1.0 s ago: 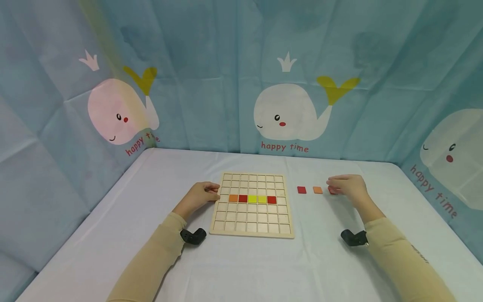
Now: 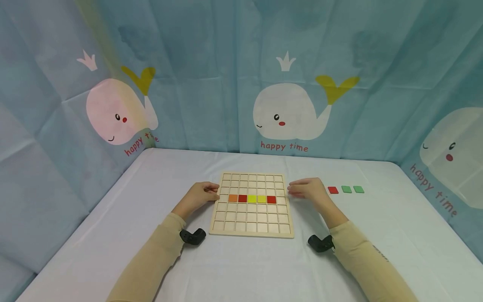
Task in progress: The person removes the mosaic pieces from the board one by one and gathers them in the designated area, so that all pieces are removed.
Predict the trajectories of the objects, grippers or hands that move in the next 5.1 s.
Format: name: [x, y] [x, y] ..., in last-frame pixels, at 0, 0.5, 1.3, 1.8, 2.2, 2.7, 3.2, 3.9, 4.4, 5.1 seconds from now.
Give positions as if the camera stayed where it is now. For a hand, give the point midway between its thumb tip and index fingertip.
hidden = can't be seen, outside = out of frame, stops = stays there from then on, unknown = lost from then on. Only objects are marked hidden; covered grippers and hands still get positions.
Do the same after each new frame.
red square tile: [271, 200] [271, 200] [271, 200] [271, 199] [271, 199] [272, 199] [272, 199] [291, 198] [301, 200] [304, 201]
right hand: [286, 186] [275, 191] [270, 199] [270, 200] [270, 199] [271, 198] [271, 198] [290, 197] [300, 199] [303, 200]

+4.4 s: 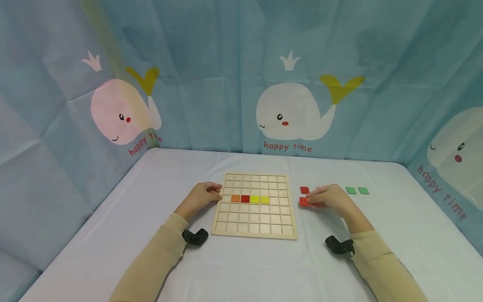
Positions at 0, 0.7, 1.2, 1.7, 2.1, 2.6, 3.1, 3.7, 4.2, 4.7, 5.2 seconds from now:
right hand: [303, 200] [307, 201] [305, 201] [306, 203] [306, 199] [294, 197] [278, 199] [264, 199] stops

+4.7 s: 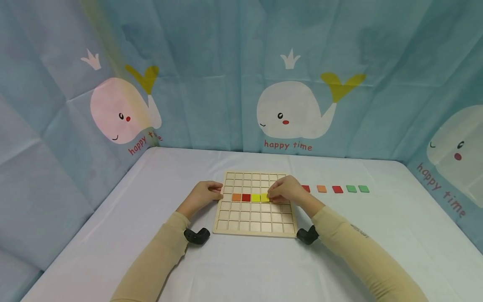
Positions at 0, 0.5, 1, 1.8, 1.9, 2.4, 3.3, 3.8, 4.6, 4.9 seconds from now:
yellow square tile: [265, 198] [266, 197] [284, 196] [312, 197] [313, 197] [320, 198] [325, 200] stops
right hand: [263, 196] [264, 195] [281, 193] [310, 194] [311, 194] [320, 197] [326, 198] [327, 199] [325, 200] [318, 190]

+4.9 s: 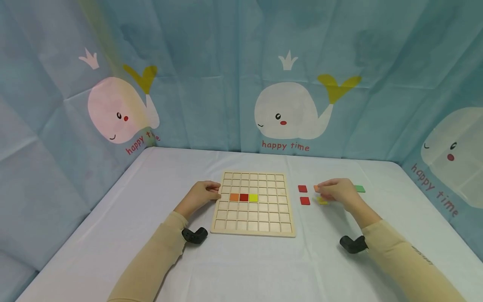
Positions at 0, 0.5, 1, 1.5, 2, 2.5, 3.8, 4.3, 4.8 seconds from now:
yellow square tile: [254, 198] [254, 198] [254, 198] [254, 198] [254, 198] [253, 198] [265, 198] [282, 196] [297, 194]
right hand: [315, 190] [281, 190] [264, 193] [256, 196] [252, 197] [251, 197] [263, 196] [281, 193] [296, 191]

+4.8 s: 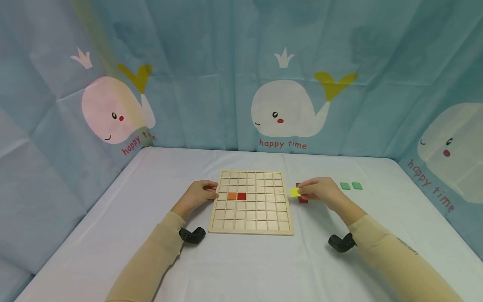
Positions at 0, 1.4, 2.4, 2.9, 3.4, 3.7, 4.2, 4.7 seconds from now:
yellow square tile: [295, 192] [334, 195] [337, 198] stops
right hand: [294, 190] [335, 192] [339, 196] [338, 198] [329, 186] [291, 186] [258, 191] [245, 194]

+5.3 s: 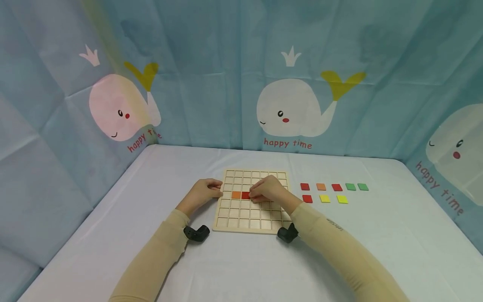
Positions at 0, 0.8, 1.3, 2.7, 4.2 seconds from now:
red square tile: [246, 195] [246, 195] [245, 194] [271, 188] [318, 192]
right hand: [244, 194] [243, 194] [242, 192] [269, 185] [316, 189]

